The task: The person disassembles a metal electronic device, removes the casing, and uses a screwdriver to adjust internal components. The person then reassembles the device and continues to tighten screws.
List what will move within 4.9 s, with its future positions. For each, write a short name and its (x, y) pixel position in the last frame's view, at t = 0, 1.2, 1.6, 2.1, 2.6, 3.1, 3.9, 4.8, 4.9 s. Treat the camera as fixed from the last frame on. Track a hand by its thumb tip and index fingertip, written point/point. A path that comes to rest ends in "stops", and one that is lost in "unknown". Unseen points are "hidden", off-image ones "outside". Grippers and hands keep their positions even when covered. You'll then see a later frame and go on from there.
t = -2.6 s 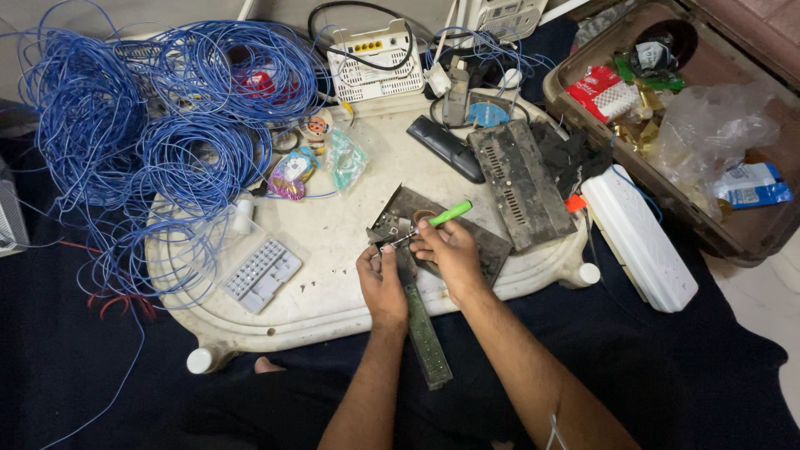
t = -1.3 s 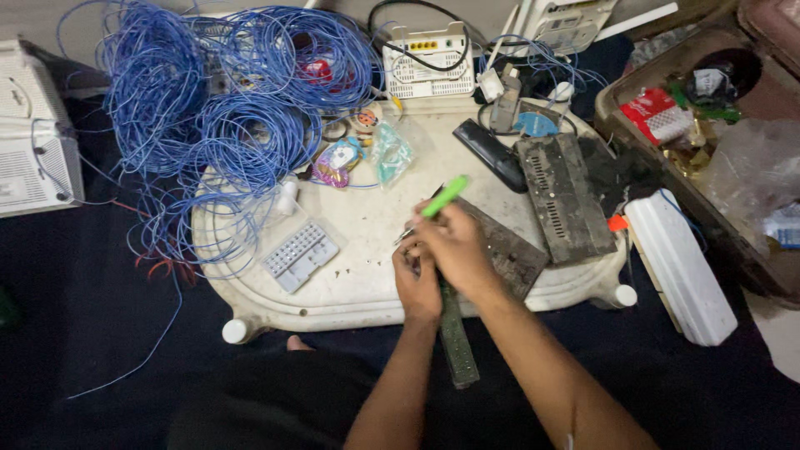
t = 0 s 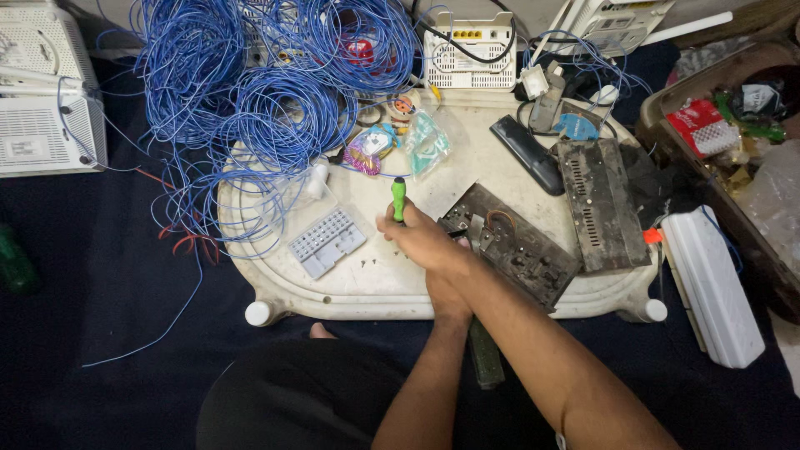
green-handled screwdriver: (399, 206) (398, 210) (377, 246) (366, 268) (515, 232) (479, 231) (473, 236) (516, 214) (512, 217)
long green circuit board strip: (485, 352) (487, 362) (486, 366) (484, 373) (479, 330) (475, 326) stops
left hand: (468, 250)/(464, 248) (470, 247)/(464, 251) (469, 246)/(457, 244) (469, 245)/(455, 237) (460, 243)/(446, 236) (458, 245)/(445, 235) stops
right hand: (380, 221)/(385, 220) (381, 222)/(384, 219) (390, 252)/(382, 243) (380, 273)/(378, 264) (491, 244)/(492, 236) (474, 244)/(475, 231) (477, 244)/(479, 231) (499, 219)/(493, 215) (496, 222)/(491, 215)

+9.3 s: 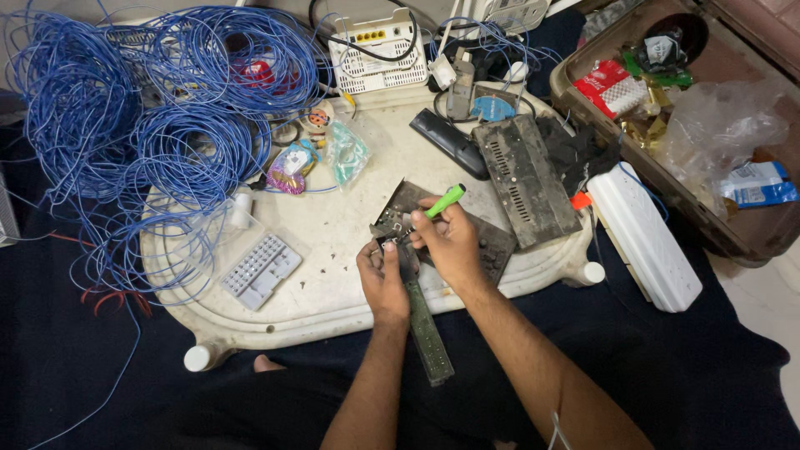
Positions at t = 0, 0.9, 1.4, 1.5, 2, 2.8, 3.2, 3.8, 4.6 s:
green-handled screwdriver: (439, 206) (436, 208) (436, 206) (433, 208) (423, 213) (408, 219) (406, 226) (404, 220) (400, 225)
right hand: (417, 215)/(421, 204) (411, 222)/(420, 204) (413, 221)/(422, 206) (408, 223)/(418, 207) (402, 228)/(409, 203) (414, 214)/(416, 186) (413, 214)/(422, 199) (399, 223)/(415, 209) (405, 224)/(412, 213)

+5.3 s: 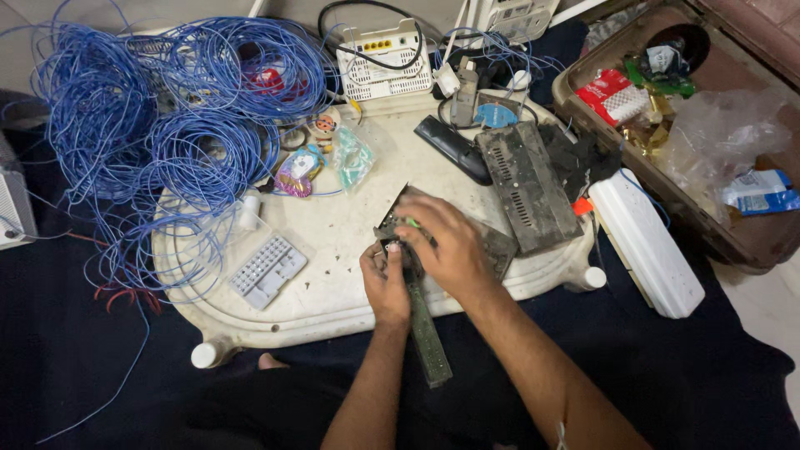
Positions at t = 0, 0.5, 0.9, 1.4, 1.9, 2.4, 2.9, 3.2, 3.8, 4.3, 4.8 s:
green-handled screwdriver: (410, 224) (410, 219) (409, 225) (407, 222) (406, 236) (405, 225) (404, 230) (428, 226) (405, 226) (408, 221) (394, 235)
right hand: (400, 228)/(404, 206) (403, 226)/(404, 200) (401, 233)/(409, 210) (407, 227)/(406, 211) (411, 222)/(409, 207) (399, 231)/(397, 212) (411, 224)/(402, 201) (413, 221)/(420, 204) (406, 225)/(405, 195) (408, 227)/(403, 200) (408, 249)/(396, 208)

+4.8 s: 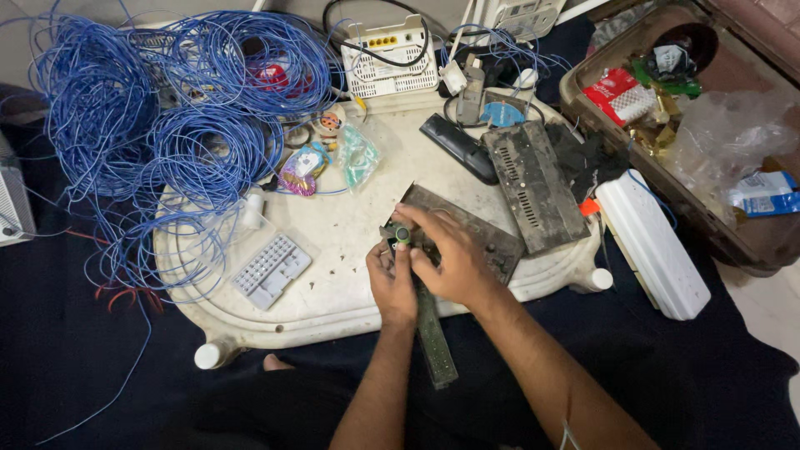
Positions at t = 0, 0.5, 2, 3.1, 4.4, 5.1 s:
green-handled screwdriver: (401, 235) (420, 226) (414, 227) (441, 236) (404, 234) (333, 268)
long green circuit board strip: (431, 330) (428, 327) (429, 329) (426, 328) (429, 336) (442, 358)
left hand: (400, 247)/(390, 241) (397, 246)/(389, 241) (397, 246)/(389, 241) (393, 247)/(387, 243) (401, 254)/(383, 241) (404, 271)/(394, 253)
right hand: (415, 249)/(403, 207) (411, 229)/(424, 208) (422, 227)/(413, 201) (410, 229)/(429, 218) (395, 242)/(393, 228) (349, 255)/(349, 255)

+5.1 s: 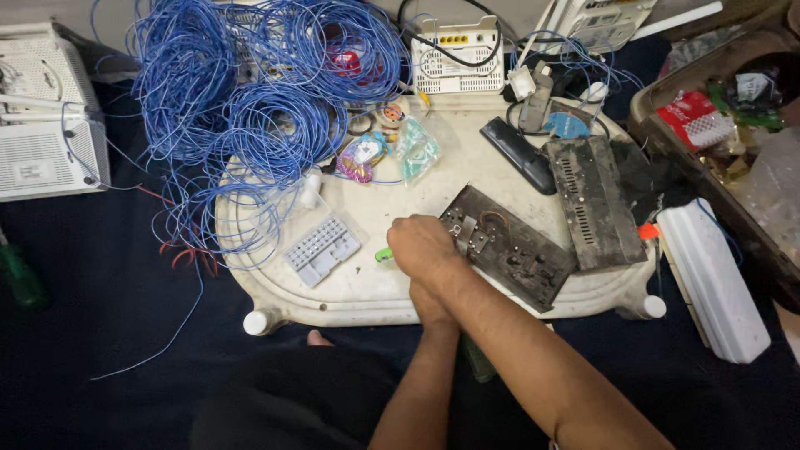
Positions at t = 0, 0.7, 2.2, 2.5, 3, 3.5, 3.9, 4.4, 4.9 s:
green-handled screwdriver: (386, 254) (424, 228) (490, 245) (492, 241) (488, 252) (490, 251) (491, 251) (492, 251) (496, 246)
long green circuit board strip: (478, 359) (475, 341) (481, 333) stops
left hand: (449, 267)/(440, 248) (468, 257)/(443, 233) (458, 255)/(447, 230) (454, 256)/(443, 228) (461, 259)/(450, 251) (462, 261)/(461, 254) (465, 263)/(463, 252) (468, 263)/(468, 253) (454, 256)/(456, 253)
right hand: (404, 243)/(403, 243) (424, 239)/(426, 230) (480, 247)/(483, 230) (478, 242)/(486, 230) (472, 257)/(475, 255) (471, 262)/(471, 262) (469, 254)/(473, 262) (473, 251)/(476, 268) (474, 251)/(486, 230)

